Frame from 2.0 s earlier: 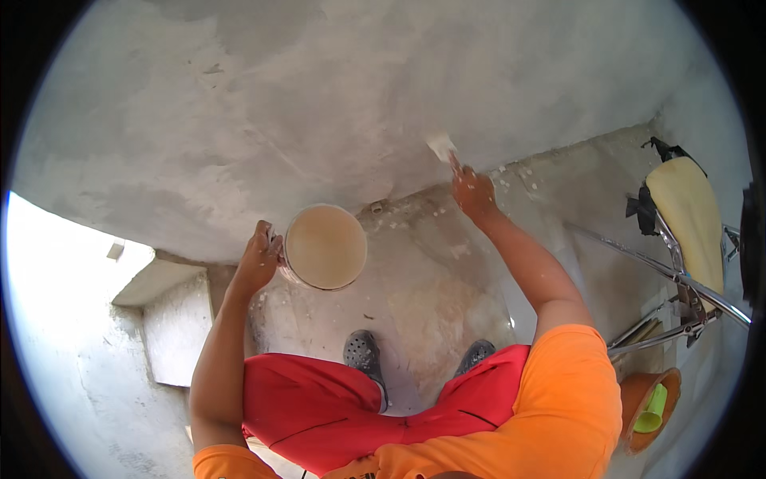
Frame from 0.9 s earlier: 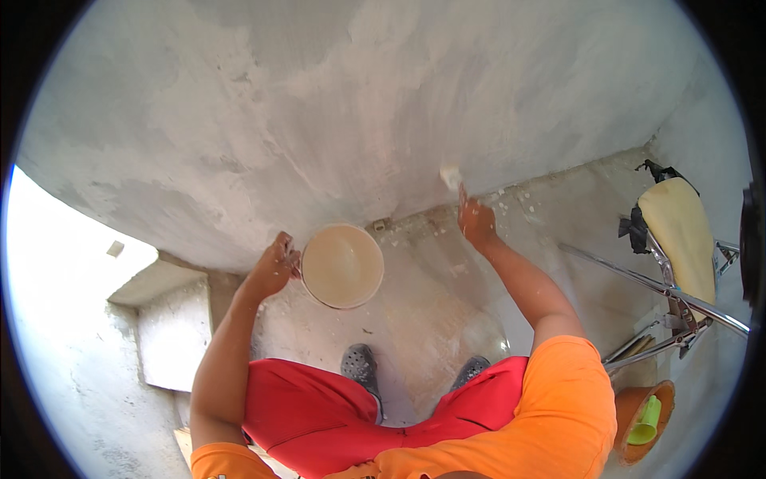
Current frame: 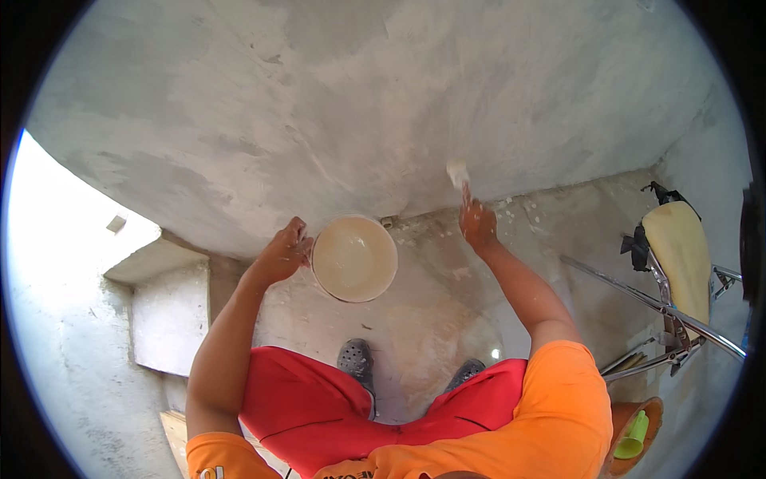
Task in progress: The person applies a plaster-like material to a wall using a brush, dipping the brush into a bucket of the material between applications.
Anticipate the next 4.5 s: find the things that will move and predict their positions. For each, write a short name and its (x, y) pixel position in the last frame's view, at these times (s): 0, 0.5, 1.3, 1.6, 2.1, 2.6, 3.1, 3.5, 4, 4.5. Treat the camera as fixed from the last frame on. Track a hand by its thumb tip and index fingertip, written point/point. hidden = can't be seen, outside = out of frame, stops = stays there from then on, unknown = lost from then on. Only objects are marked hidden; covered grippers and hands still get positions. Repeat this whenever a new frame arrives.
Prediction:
white plastic bucket with printed label: (353, 259) (336, 261) (344, 272) (343, 270) (345, 283) stops
plaster-covered paintbrush: (461, 181) (394, 222) (355, 270) (366, 277) (408, 240) (449, 198) (444, 210) (443, 226) (436, 235) (391, 220)
left hand: (311, 239)/(303, 237) (308, 232)/(303, 221) (304, 246)/(304, 240) (302, 256)/(301, 247) (304, 268)/(305, 254) (308, 274)/(306, 255) (303, 279)/(297, 253) (301, 279)/(298, 262) stops
right hand: (465, 208)/(466, 182) (419, 229)/(409, 217) (373, 279)/(371, 277) (385, 271)/(381, 276) (420, 247)/(415, 250) (452, 204)/(449, 211) (440, 220)/(437, 217) (436, 235)/(436, 239) (432, 241)/(432, 245) (403, 238)/(401, 220)

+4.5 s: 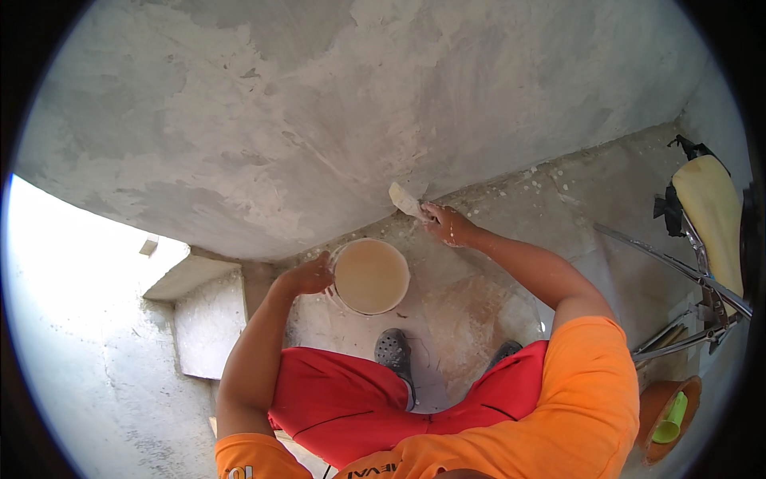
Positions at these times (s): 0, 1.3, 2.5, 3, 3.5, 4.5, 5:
white plastic bucket with printed label: (369, 277) (364, 279) (375, 272) (385, 272) (375, 270) (380, 270) (386, 262)
plaster-covered paintbrush: (412, 206) (473, 191) (432, 207) (503, 184) (459, 200) (473, 185) (474, 84)
left hand: (330, 278)/(325, 260) (327, 283)/(321, 266) (340, 273)/(335, 249) (353, 275)/(347, 251) (345, 272)/(343, 258) (348, 270)/(342, 242) (359, 259)/(353, 229)
right hand: (426, 223)/(423, 205) (468, 203)/(475, 198) (445, 218)/(442, 204) (500, 194)/(506, 189) (466, 213)/(461, 198) (480, 199)/(479, 182) (479, 120)/(481, 91)

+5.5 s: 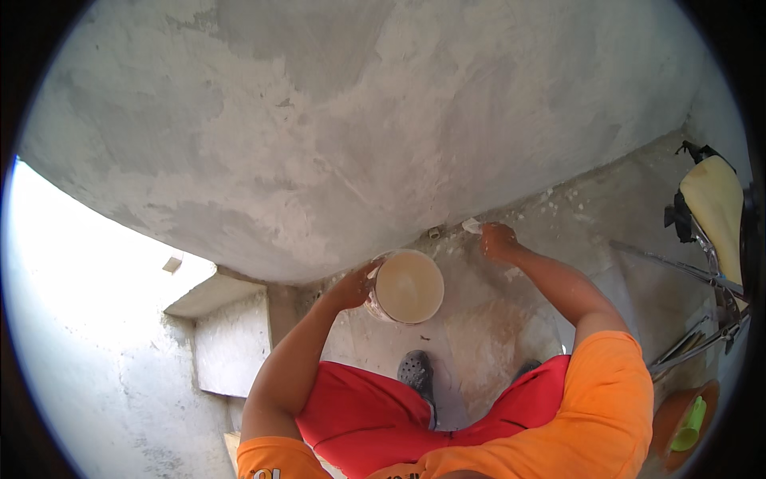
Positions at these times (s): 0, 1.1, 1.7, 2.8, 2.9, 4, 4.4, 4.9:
plaster-covered paintbrush: (476, 228) (473, 181) (466, 213) (466, 183) (472, 164) (514, 99) (528, 193) (511, 96)
right hand: (486, 240)/(481, 224) (481, 181)/(479, 178) (482, 230)/(477, 213) (481, 190)/(478, 178) (483, 179)/(481, 166) (523, 141)/(519, 113) (532, 197)/(527, 182) (521, 137)/(523, 107)

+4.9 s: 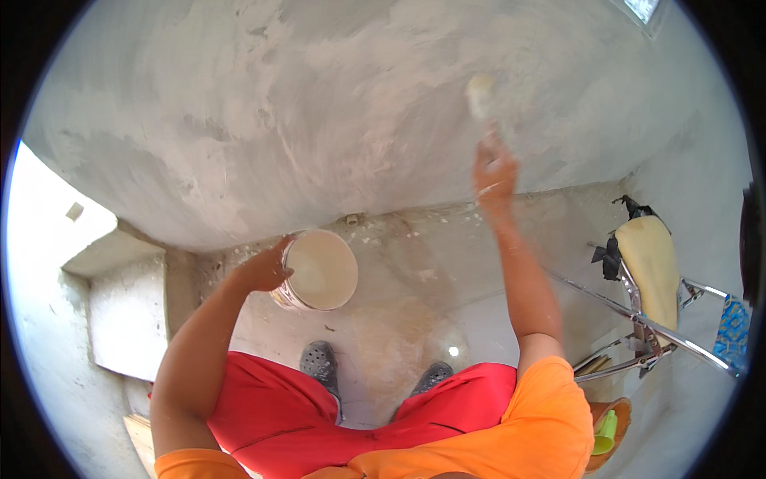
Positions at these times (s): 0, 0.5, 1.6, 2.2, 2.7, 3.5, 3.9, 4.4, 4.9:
white plastic bucket with printed label: (316, 272) (305, 273) (311, 265) (315, 264) (313, 263) (188, 262) (160, 213) (140, 173) (142, 141)
plaster-covered paintbrush: (482, 108) (433, 156) (342, 238) (332, 259) (327, 237) (221, 257) (209, 223) (188, 20) (254, 4)
left hand: (288, 273)/(288, 235) (273, 280)/(274, 245) (285, 257)/(279, 235) (292, 252)/(292, 228) (281, 251)/(274, 226) (158, 206)/(158, 183) (112, 193)/(101, 172) (62, 154)/(53, 141) (56, 132)/(44, 130)
right hand: (478, 148)/(490, 121) (442, 171)/(446, 164) (363, 251)/(352, 233) (353, 269)/(335, 258) (349, 257)/(338, 237) (240, 273)/(228, 270) (211, 213)/(210, 202) outside outside

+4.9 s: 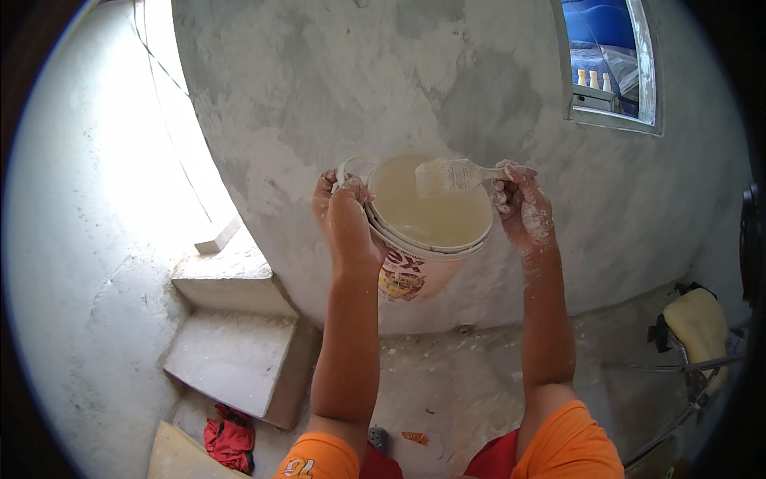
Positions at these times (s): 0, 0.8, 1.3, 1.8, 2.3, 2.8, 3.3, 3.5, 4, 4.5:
white plastic bucket with printed label: (426, 222) (425, 229) (418, 224) (397, 225) (383, 226) (389, 229) (389, 228) (386, 228) (388, 231) (402, 232)
plaster-covered paintbrush: (462, 175) (490, 161) (504, 76) (489, 88) (492, 56) (489, 36) (518, 37) (512, 71) (544, 38) (514, 108)
left hand: (358, 186)/(353, 179) (374, 188)/(366, 178) (390, 178)/(380, 168) (373, 184)/(364, 172) (362, 188)/(355, 175) (362, 185)/(354, 175) (354, 186)/(347, 174) (353, 183)/(347, 172) (348, 186)/(343, 176) (346, 198)/(343, 185)
right hand: (513, 165)/(503, 165) (532, 166)/(519, 160) (544, 61)/(543, 66) (497, 64)/(498, 80) (499, 45)/(504, 65) (495, 29)/(504, 45) (522, 26)/(520, 41) (517, 62)/(521, 76) (545, 34)/(542, 50) (553, 113)/(536, 112)

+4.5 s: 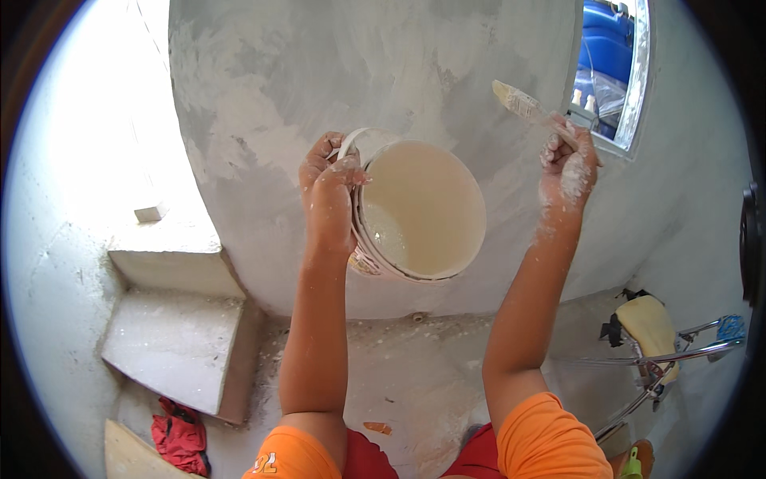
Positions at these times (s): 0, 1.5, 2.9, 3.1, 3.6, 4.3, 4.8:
white plastic bucket with printed label: (415, 212) (431, 206) (395, 209) (388, 207) (384, 208) (389, 210) (388, 217)
plaster-covered paintbrush: (534, 113) (381, 225) (494, 153) (482, 171) (458, 177) (486, 172) (456, 197)
left hand: (355, 165)/(354, 150) (326, 190)/(321, 180) (319, 159)/(320, 150) (313, 158)/(312, 149) (311, 160)/(312, 153) (317, 158)/(318, 159) (320, 159)/(322, 161)
right hand: (570, 127)/(553, 121) (391, 235)/(384, 224) (503, 164)/(499, 163) (502, 162)/(493, 166) (481, 173)/(480, 172) (503, 172)/(494, 178) (479, 181)/(469, 187)

